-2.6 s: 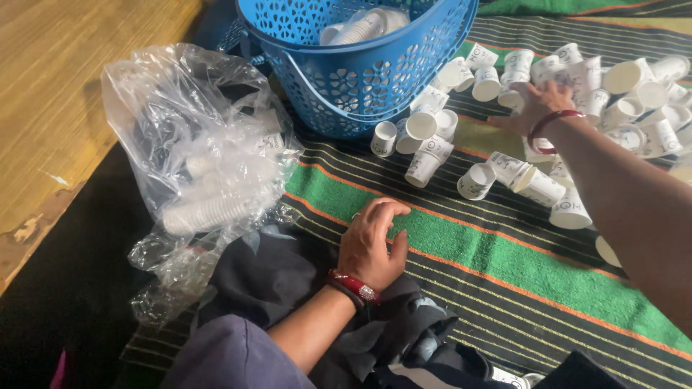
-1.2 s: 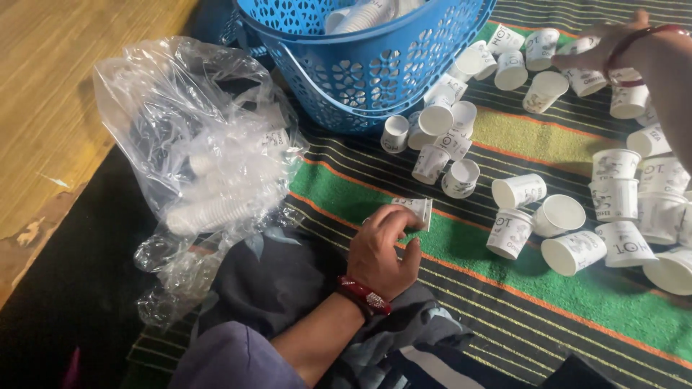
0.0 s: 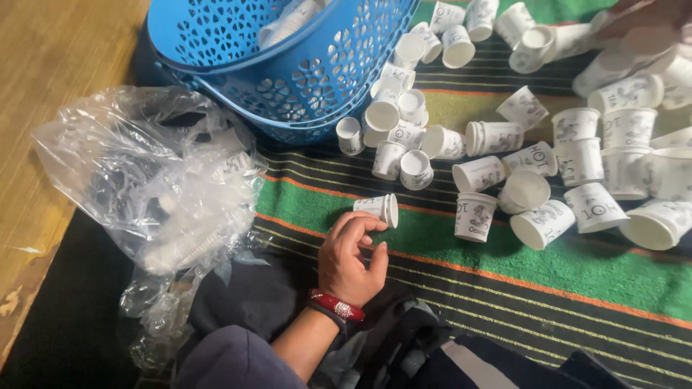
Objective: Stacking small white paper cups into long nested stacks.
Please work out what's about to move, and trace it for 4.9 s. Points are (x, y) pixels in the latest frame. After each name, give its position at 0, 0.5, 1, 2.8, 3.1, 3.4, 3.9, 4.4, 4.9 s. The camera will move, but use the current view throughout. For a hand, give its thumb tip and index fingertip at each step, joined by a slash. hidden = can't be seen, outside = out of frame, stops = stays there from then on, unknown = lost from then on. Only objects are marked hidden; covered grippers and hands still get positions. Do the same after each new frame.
stack of white paper cups: hidden hidden hidden (388, 210) (382, 223) (385, 218) (381, 227) (384, 229) (377, 229)
white paper cup: hidden hidden hidden hidden hidden hidden hidden (521, 150) (429, 144)
white paper cup: hidden hidden hidden hidden (491, 47) (498, 51) (471, 159) hidden hidden
small white paper cup: (376, 210) (371, 239) (376, 226) hidden hidden hidden hidden hidden hidden
left hand: (382, 244)/(383, 227) (379, 243)/(379, 226) (379, 241)/(381, 223) (376, 232)/(374, 221) (375, 234)/(375, 224) (379, 232)/(379, 220) (372, 229)/(371, 217) (381, 231)/(378, 218) (382, 234)/(377, 219)

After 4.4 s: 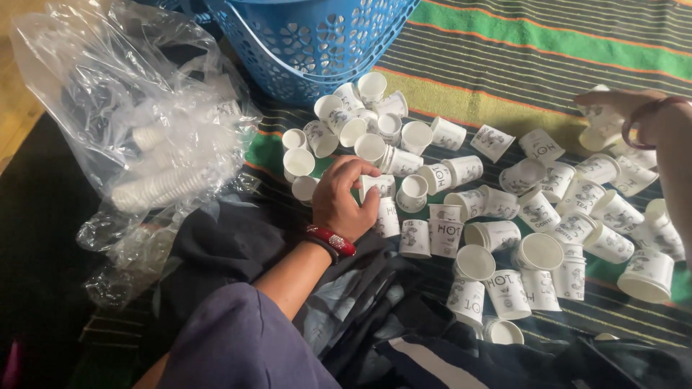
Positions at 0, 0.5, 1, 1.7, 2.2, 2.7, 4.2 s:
stack of white paper cups: (376, 188) (370, 187) (373, 187) (360, 181) (363, 183) (373, 183) (374, 183)
white paper cup: (467, 299) (467, 299) (467, 299) (454, 248) (445, 212) (378, 201) hidden
white paper cup: (446, 232) (446, 232) (446, 232) (446, 232) (446, 232) (418, 212) (402, 194)
white paper cup: (492, 143) (434, 112) stops
left hand: (373, 189)/(374, 175) (374, 191)/(374, 176) (373, 192)/(375, 169) (357, 175)/(357, 164) (368, 179)/(363, 164) (381, 186)/(371, 171) (371, 176)/(374, 167)
right hand: (574, 103)/(592, 111) (485, 130)/(509, 97) (376, 215)/(374, 161) (438, 285)/(454, 249) (444, 209)/(482, 174) (414, 221)/(420, 192) (400, 202)/(418, 155)

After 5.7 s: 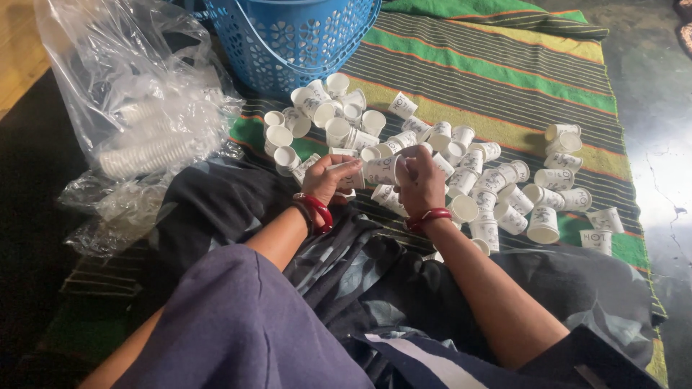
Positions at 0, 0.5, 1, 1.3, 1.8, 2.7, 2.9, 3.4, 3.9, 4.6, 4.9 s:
white paper cup: (388, 199) (388, 199) (377, 203) (395, 172) (405, 151) (370, 167) hidden hidden hidden hidden hidden
white paper cup: hidden (416, 158) (416, 158) (416, 158) (416, 158) (416, 158) (414, 158) (411, 158) (405, 152) (381, 152) (366, 165)
left hand: (358, 163)/(354, 164) (368, 170)/(369, 166) (352, 155)/(354, 154) (354, 155)/(353, 153) (359, 160)/(361, 157) (363, 162)/(366, 159) (355, 156)/(358, 151) stops
right hand: (398, 161)/(400, 158) (382, 172)/(373, 155) (378, 209)/(373, 202) (389, 172)/(392, 171) (425, 144)/(427, 153) (377, 173)/(373, 170) (386, 159)/(390, 151) (402, 175)/(396, 159) (414, 157)/(418, 135) (392, 157)/(398, 131) (374, 168)/(375, 140)

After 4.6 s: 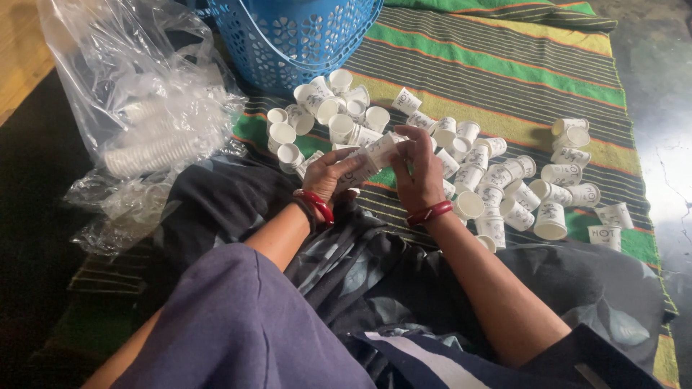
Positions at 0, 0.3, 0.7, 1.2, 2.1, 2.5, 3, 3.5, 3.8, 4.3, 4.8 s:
white paper cup: (383, 150) (368, 164) hidden hidden hidden hidden hidden hidden hidden hidden hidden
white paper cup: (468, 205) (468, 205) (465, 198) (462, 191) (398, 156) (394, 159) (384, 162) hidden hidden hidden hidden
white paper cup: (434, 184) (434, 184) (434, 184) (434, 184) hidden hidden hidden (412, 162) (412, 161) (436, 161) (405, 146)
left hand: (359, 158)/(360, 152) (361, 161)/(362, 151) (359, 155)/(358, 150) (361, 158)/(360, 151) (368, 170)/(366, 161) (366, 167)/(365, 159) (369, 169)/(368, 161) (360, 157)/(361, 152) stops
right hand: (394, 155)/(400, 129) (375, 167)/(376, 138) (442, 170)/(453, 164) (440, 202)/(464, 187) (408, 162)/(433, 136) (402, 165)/(425, 134) (386, 179)/(403, 146) (408, 163)/(419, 137) (399, 179)/(403, 149) (406, 191)/(425, 166) (421, 146)/(420, 152)

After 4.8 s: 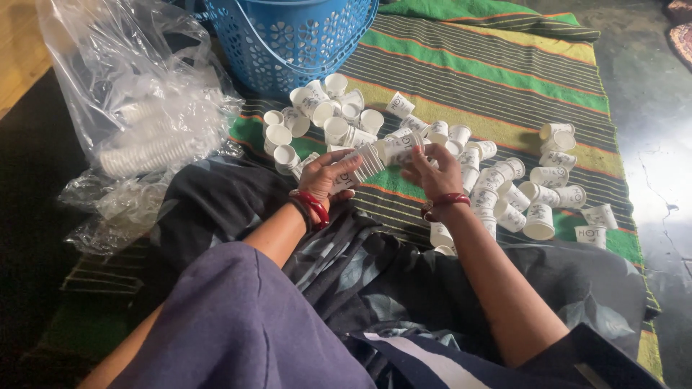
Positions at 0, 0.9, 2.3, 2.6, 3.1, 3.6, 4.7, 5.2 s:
stack of white paper cups: (357, 168) (358, 169) (365, 164) (366, 164) (368, 164) stops
white paper cup: (441, 232) (441, 232) (441, 232) (442, 228) (429, 176) (430, 145) hidden hidden
white paper cup: hidden hidden (471, 246) (457, 237) (434, 222) (414, 202) (406, 202) (408, 191)
right hand: (416, 148)/(415, 154) (418, 147)/(413, 147) (431, 174)/(443, 172) (437, 248)/(473, 215) (412, 197)/(441, 181) (447, 141)/(439, 136) (396, 199)/(392, 176) (399, 196)/(412, 175)

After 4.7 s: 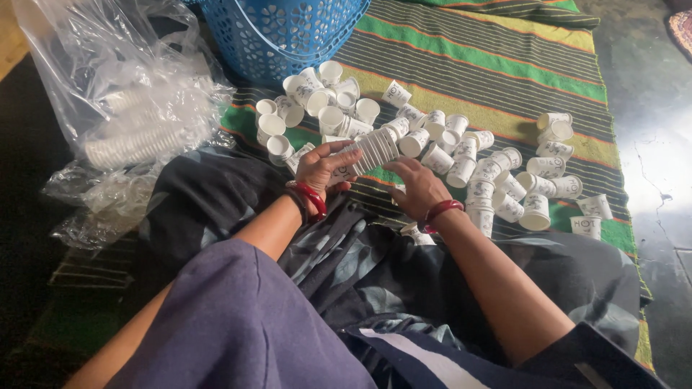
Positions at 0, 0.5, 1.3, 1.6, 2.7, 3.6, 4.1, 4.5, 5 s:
stack of white paper cups: (365, 155) (365, 153) (365, 156) (374, 164) (369, 159) (375, 166) (374, 161) stops
white paper cup: (400, 193) (402, 183) (412, 149) (406, 159) hidden hidden hidden hidden hidden
white paper cup: (417, 234) (417, 234) (417, 234) (417, 234) (421, 231) (409, 159) hidden hidden hidden
right hand: (390, 190)/(385, 167) (392, 187)/(405, 165) (403, 158)/(412, 133) (414, 142)/(398, 138) (410, 223)/(432, 194) (405, 148)/(401, 136) (417, 163)/(417, 170) (420, 244)/(420, 223) (406, 246)/(387, 236)

